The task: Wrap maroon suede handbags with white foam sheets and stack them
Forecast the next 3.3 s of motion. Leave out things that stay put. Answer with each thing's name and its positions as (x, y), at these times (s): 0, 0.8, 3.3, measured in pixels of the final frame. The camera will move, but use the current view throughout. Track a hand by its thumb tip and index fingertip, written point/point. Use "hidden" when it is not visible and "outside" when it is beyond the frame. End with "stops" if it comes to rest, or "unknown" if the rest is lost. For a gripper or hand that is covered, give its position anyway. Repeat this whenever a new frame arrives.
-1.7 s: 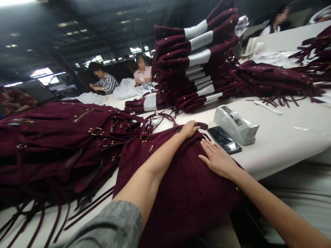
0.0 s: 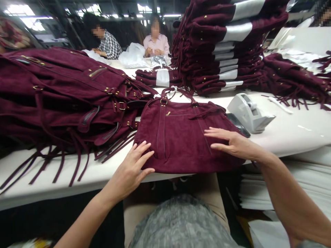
maroon suede handbag: (185, 136) (189, 139) (180, 130)
left hand: (152, 169)/(154, 153) (141, 164)/(137, 145) (155, 152)/(156, 149)
right hand: (212, 146)/(205, 135) (232, 169)/(223, 147) (228, 133)/(222, 129)

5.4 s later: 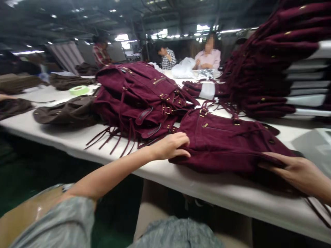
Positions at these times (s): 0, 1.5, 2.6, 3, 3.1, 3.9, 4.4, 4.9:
maroon suede handbag: (230, 146) (223, 142) (226, 145) (222, 142) (223, 143) (223, 143) (219, 151) (214, 150)
left hand: (192, 157)/(188, 150) (202, 156)/(203, 140) (181, 139)/(180, 134) (183, 138)/(181, 135) (188, 144)/(188, 133) (190, 151)/(203, 152) (186, 161)/(202, 160) (186, 164)/(202, 163)
right hand: (262, 163)/(258, 157) (250, 163)/(250, 157) (252, 162)/(246, 156) (251, 164)/(244, 157) (252, 165)/(244, 157) (278, 178)/(260, 166) (280, 195)/(275, 173) (259, 167)/(267, 177)

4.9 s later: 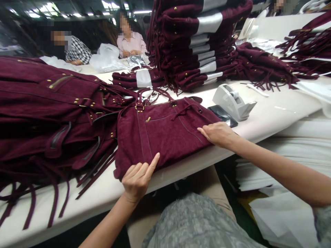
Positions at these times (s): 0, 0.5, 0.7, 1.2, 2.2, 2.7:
left hand: (146, 165)/(159, 155) (149, 173)/(151, 156) (146, 180)/(151, 157) (174, 147)/(181, 132) (174, 170)/(186, 156) (173, 168)/(185, 155)
right hand: (200, 131)/(207, 134) (204, 138)/(196, 128) (205, 140)/(196, 131) (206, 140)/(198, 131) (194, 133)/(193, 122) (198, 126)/(199, 111)

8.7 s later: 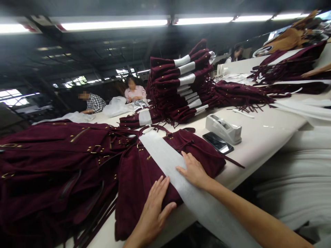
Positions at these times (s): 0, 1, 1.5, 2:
maroon suede handbag: (167, 174) (169, 165) (170, 166) (175, 162)
white foam strip: (189, 189) (176, 181) (169, 180) (170, 169)
left hand: (172, 200)/(169, 178) (162, 147)/(161, 142) (163, 144)/(162, 140) (168, 140)/(160, 143)
right hand: (178, 166)/(182, 152) (167, 148)/(166, 142) (167, 152)/(170, 143) (185, 168)/(181, 164)

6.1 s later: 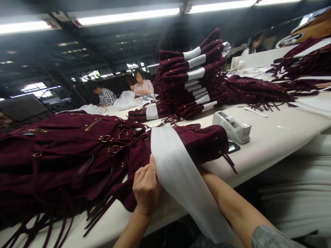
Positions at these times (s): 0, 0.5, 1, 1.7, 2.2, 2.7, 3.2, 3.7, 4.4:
maroon suede handbag: (171, 155) (174, 156) (173, 160) (173, 156) (175, 159) (172, 161) (172, 161) (173, 159) (177, 160)
white foam strip: hidden (176, 151) (188, 203) (201, 195) (196, 184) (190, 170) (191, 184) (191, 166) (181, 157)
left hand: (155, 169)/(152, 157) (160, 174)/(159, 161) (166, 194)/(175, 180) (172, 178)/(188, 167) (172, 189)/(188, 178) (184, 174)/(186, 176) (178, 184)/(188, 177) (180, 162)/(180, 172) (176, 147)/(168, 155)

